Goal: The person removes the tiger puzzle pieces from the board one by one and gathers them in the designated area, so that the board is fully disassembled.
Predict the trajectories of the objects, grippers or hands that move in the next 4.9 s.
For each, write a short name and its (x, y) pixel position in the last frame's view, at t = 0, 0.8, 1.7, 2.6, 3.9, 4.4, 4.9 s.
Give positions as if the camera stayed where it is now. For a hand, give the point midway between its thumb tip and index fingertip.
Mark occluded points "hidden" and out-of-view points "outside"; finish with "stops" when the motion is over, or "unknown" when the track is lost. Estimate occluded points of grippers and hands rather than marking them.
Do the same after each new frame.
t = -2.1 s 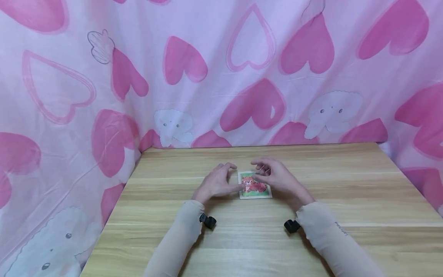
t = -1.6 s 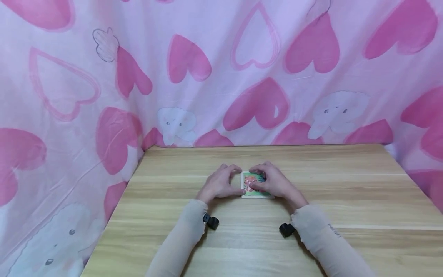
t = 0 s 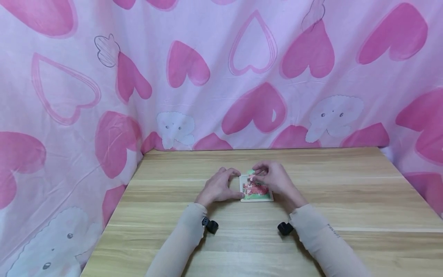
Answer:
green and orange corner puzzle piece: (252, 174) (309, 165) (317, 175) stops
right hand: (255, 175) (312, 166) (320, 176) (322, 172) (266, 162) (253, 178) (250, 186)

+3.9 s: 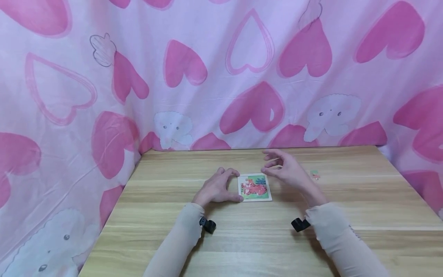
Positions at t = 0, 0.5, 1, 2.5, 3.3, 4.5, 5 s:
tiger face puzzle piece: (246, 187) (246, 187) (246, 187) (246, 186) (246, 186) (254, 173) (295, 158)
right hand: (264, 161) (252, 178) (249, 186) (248, 189) (248, 189) (256, 176) (299, 160)

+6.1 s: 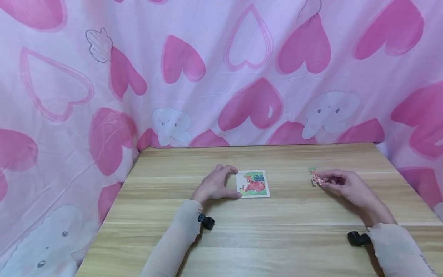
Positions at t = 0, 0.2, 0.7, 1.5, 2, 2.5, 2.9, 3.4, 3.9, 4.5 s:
right hand: (324, 181) (324, 183) (324, 183) (324, 183) (325, 181) (313, 160) (281, 157) (256, 172) (248, 183) (246, 187)

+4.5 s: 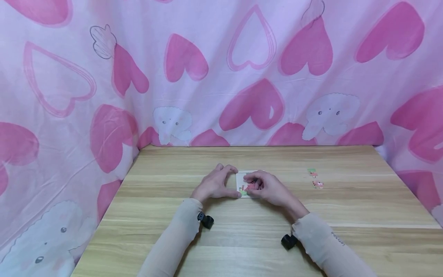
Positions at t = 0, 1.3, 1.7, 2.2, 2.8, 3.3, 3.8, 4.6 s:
grass and paw corner puzzle piece: (244, 192) (244, 191) (244, 189) (244, 190) (244, 190) (245, 189) (254, 180) (312, 173)
right hand: (247, 187) (246, 191) (246, 191) (245, 191) (245, 190) (247, 189) (257, 180) (316, 175)

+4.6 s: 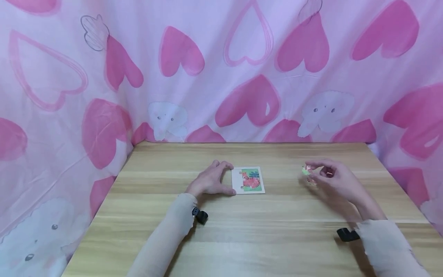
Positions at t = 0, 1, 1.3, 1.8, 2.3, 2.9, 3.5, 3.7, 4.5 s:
grass and paw corner puzzle piece: (307, 170) (317, 195) stops
right hand: (311, 172) (321, 194) (322, 195) (323, 196) (326, 191) (297, 159) (261, 158) (255, 161) (248, 170)

